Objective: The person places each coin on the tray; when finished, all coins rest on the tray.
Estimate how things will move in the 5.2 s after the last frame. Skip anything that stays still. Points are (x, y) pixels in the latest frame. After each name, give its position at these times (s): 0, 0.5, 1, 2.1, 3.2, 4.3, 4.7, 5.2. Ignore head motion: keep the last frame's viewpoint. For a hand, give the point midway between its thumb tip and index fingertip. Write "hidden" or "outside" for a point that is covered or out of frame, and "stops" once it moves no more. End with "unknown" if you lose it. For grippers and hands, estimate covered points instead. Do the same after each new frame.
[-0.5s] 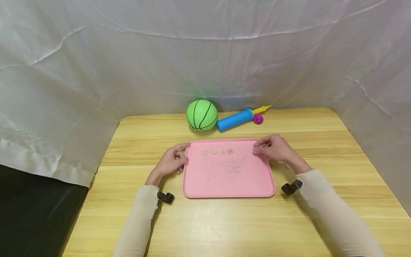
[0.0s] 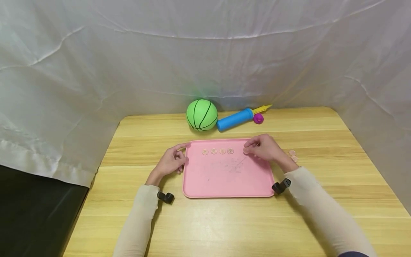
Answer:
right hand: (246, 149) (238, 148) (240, 148) (255, 143) (285, 144) (293, 153) (294, 154) (295, 151)

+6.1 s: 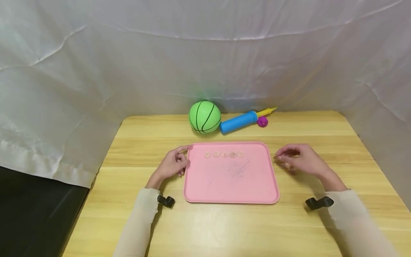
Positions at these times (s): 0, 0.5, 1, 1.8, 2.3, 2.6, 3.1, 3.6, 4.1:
pale round coin: (277, 158) (258, 150) (235, 154) (214, 160) (207, 162) stops
right hand: (278, 157) (260, 151) (238, 153) (215, 159) (207, 161) (207, 162) (226, 150) (244, 150) (261, 150)

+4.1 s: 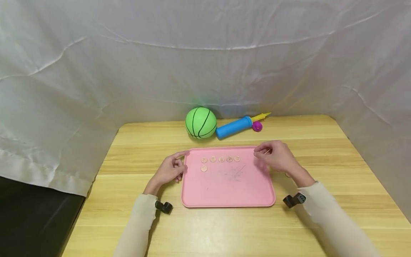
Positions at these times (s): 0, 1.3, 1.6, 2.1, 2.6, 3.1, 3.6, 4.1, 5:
pale round coin: (279, 168) (279, 168) (279, 168) hidden hidden hidden (278, 166) (279, 166) (267, 162)
right hand: (256, 154) (276, 164) (277, 165) (276, 163) (276, 165) (275, 163) (276, 166) (276, 167) (266, 160)

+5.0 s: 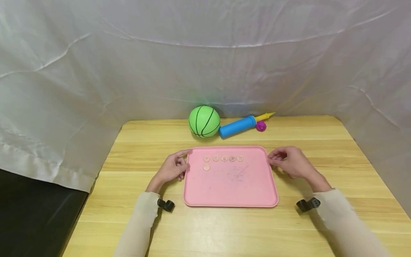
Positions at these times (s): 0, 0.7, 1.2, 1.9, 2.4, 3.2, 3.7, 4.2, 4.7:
pale round coin: (270, 162) (249, 165) (237, 166) (223, 165) (216, 166) stops
right hand: (269, 160) (251, 162) (237, 165) (223, 164) (217, 164) (247, 152) (271, 149) (288, 154) (296, 165)

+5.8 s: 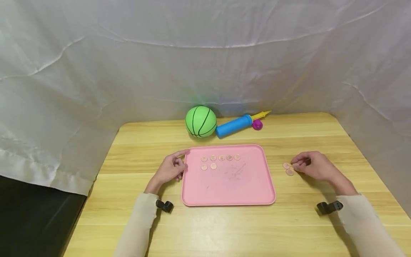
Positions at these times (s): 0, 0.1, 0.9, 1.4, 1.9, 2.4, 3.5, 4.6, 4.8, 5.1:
pale round coin: (295, 165) (294, 163) (263, 160) (249, 160) (236, 160) (224, 164) stops
right hand: (294, 165) (292, 163) (264, 158) (250, 160) (237, 160) (228, 161) (232, 159) (262, 158) (268, 159) (274, 163)

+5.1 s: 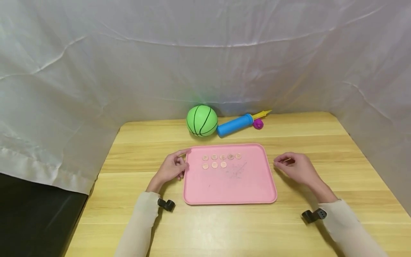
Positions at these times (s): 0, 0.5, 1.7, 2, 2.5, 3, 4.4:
pale round coin: hidden hidden (286, 163) (288, 163) (288, 163) (288, 162) (260, 155)
right hand: (275, 162) (283, 165) (286, 163) (287, 161) (286, 160) (286, 160) (259, 155)

